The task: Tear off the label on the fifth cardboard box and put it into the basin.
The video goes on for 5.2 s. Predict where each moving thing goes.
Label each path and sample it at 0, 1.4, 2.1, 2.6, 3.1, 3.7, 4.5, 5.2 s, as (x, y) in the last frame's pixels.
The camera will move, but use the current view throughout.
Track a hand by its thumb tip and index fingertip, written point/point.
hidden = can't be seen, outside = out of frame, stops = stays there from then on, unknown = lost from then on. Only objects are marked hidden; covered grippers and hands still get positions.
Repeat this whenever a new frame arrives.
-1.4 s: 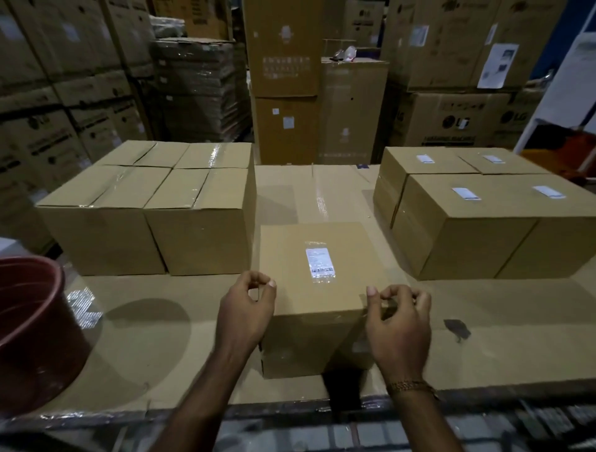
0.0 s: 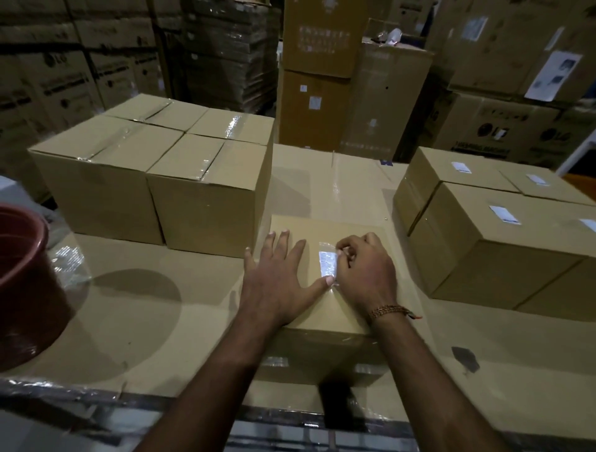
white barcode label with tape: (328, 266) (331, 269) (333, 265) (337, 261) (340, 265) (340, 264) (349, 257) (272, 260)
left hand: (331, 274)/(303, 235) (331, 277)/(307, 234) (332, 276)/(307, 234) (333, 275)/(307, 234) (325, 279)/(306, 236) (321, 278)/(319, 248) (317, 261)/(319, 262) (254, 275)/(254, 281)
right hand: (345, 251)/(340, 248) (350, 245)/(347, 249) (336, 259)/(347, 227) (339, 285)/(347, 278) (342, 281)/(344, 279) (340, 281)/(342, 276) (345, 276)/(338, 266) (292, 268)/(291, 268)

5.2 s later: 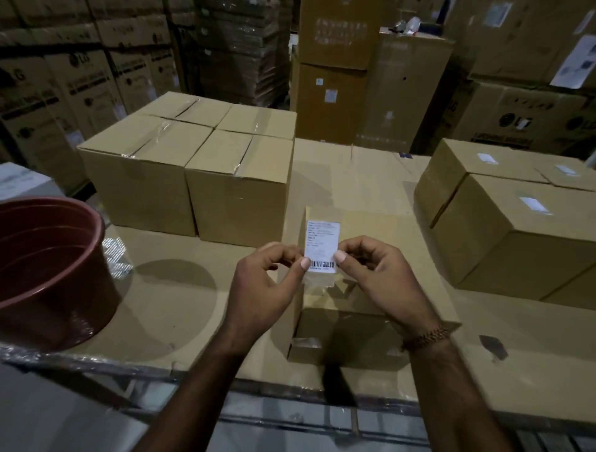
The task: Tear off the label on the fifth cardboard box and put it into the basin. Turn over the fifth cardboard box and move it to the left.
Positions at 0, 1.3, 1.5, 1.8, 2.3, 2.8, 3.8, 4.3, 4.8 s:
white barcode label with tape: (321, 247) (47, 232) outside outside outside (24, 293) outside hidden hidden
left hand: (305, 261)/(305, 267) outside outside outside outside outside outside (176, 260)/(173, 233) (303, 280)/(290, 251)
right hand: (338, 255)/(336, 255) (98, 234)/(97, 236) (50, 233)/(46, 236) (15, 252)/(15, 253) (19, 276)/(20, 272) (45, 281)/(47, 279) outside (233, 254)/(231, 252) (346, 278)/(350, 268)

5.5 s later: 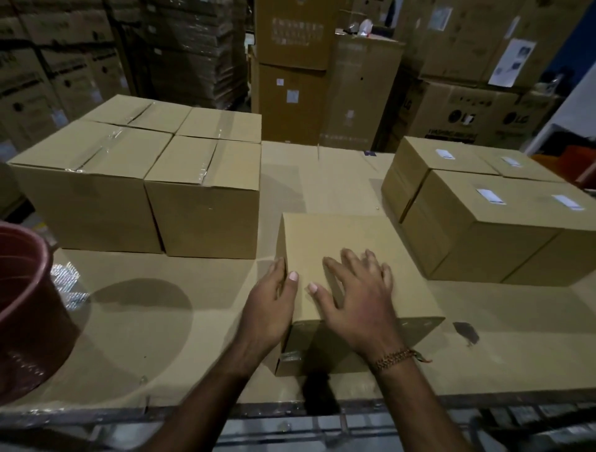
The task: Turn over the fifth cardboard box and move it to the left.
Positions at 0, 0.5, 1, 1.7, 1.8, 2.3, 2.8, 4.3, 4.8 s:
brown cardboard box: (349, 289) (360, 281) (368, 279) (345, 272) (345, 270) (334, 246) (315, 205) (296, 162) (295, 160)
left hand: (294, 272)/(290, 252) (395, 258)/(367, 223) (395, 256)/(353, 239) (368, 250)/(349, 229) (360, 247)/(348, 228) (324, 215)/(321, 207) (273, 161)/(264, 142) (263, 147)/(257, 132) (263, 147)/(262, 133)
right hand: (315, 282)/(325, 255) (401, 262)/(397, 239) (470, 233)/(456, 216) (443, 248)/(438, 230) (432, 247)/(428, 234) (367, 238)/(373, 211) (327, 181)/(337, 171) (296, 142)/(305, 134) (298, 141)/(305, 133)

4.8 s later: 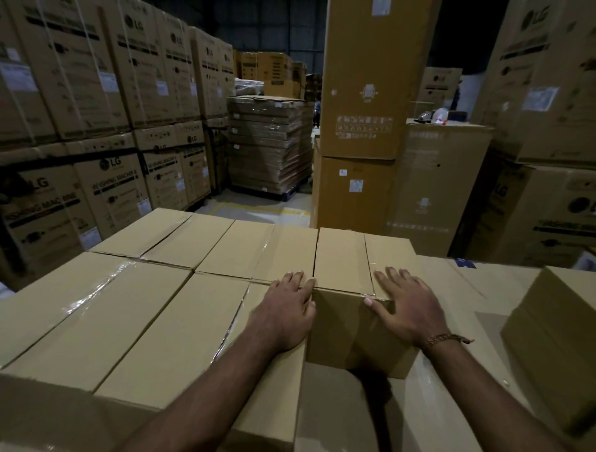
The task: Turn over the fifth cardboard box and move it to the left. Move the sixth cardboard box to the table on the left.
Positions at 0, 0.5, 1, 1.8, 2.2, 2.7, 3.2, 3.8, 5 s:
left hand: (312, 299)/(313, 272) (314, 299)/(317, 272) (314, 299)/(317, 272) (313, 299)/(316, 275) (316, 299)/(318, 273) (441, 341)/(432, 301) outside outside outside
right hand: (370, 295)/(379, 268) (363, 297)/(376, 267) (365, 293)/(387, 267) (367, 297)/(386, 269) (368, 292)/(383, 271) (493, 365)/(494, 334) outside outside outside

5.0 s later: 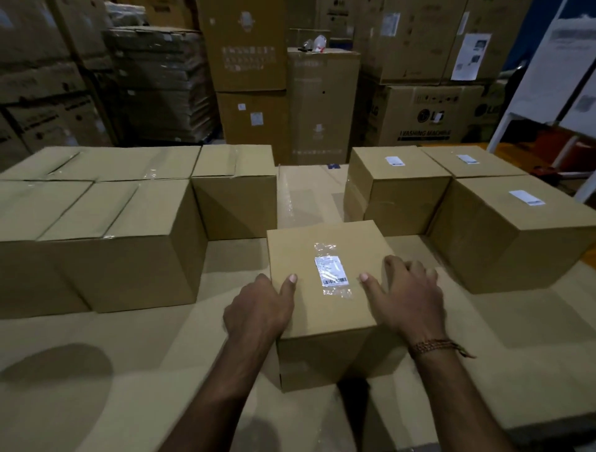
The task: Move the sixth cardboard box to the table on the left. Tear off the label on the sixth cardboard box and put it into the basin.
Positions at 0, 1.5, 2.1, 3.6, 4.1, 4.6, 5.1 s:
brown cardboard box: (335, 303) (299, 321) stops
white barcode label with tape: (332, 271) (332, 271) (332, 271) (292, 297) (291, 296) stops
left hand: (291, 273)/(269, 291) (251, 284)/(258, 259) (283, 289)/(255, 254) (287, 293)/(245, 250) (287, 292)/(246, 249) (293, 297)/(251, 251) (299, 314)/(250, 253)
right hand: (367, 274)/(388, 271) (299, 266)/(297, 262) (301, 267)/(301, 268) (297, 269)/(304, 274) (296, 261)/(300, 266) (294, 299)/(297, 259) (295, 310)/(306, 284)

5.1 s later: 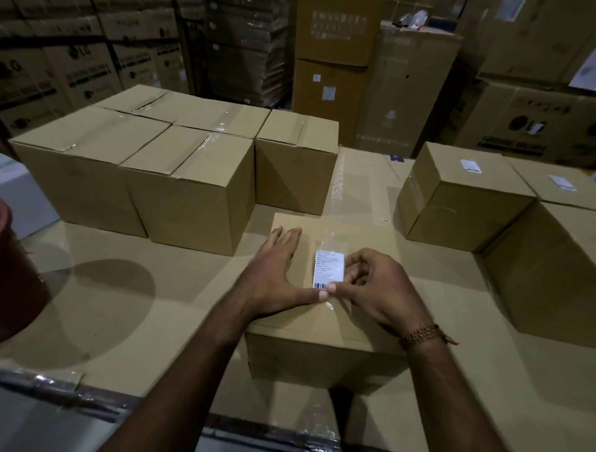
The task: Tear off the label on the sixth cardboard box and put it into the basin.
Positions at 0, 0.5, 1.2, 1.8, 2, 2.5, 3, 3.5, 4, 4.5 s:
white barcode label with tape: (329, 270) (330, 269) (333, 270) (338, 270) (341, 268) (324, 262) (59, 306) outside outside outside
left hand: (331, 293)/(297, 222) (330, 294)/(297, 223) (314, 291)/(298, 225) (306, 272)/(304, 232) (303, 265)/(306, 233) (294, 262)/(301, 262) (45, 317)/(52, 319) outside outside outside
right hand: (327, 288)/(344, 267) (330, 295)/(347, 297) (334, 292)/(347, 299) (338, 292)/(336, 291) (340, 290)/(335, 285) (320, 286)/(319, 275) (76, 315)/(77, 307) outside outside outside

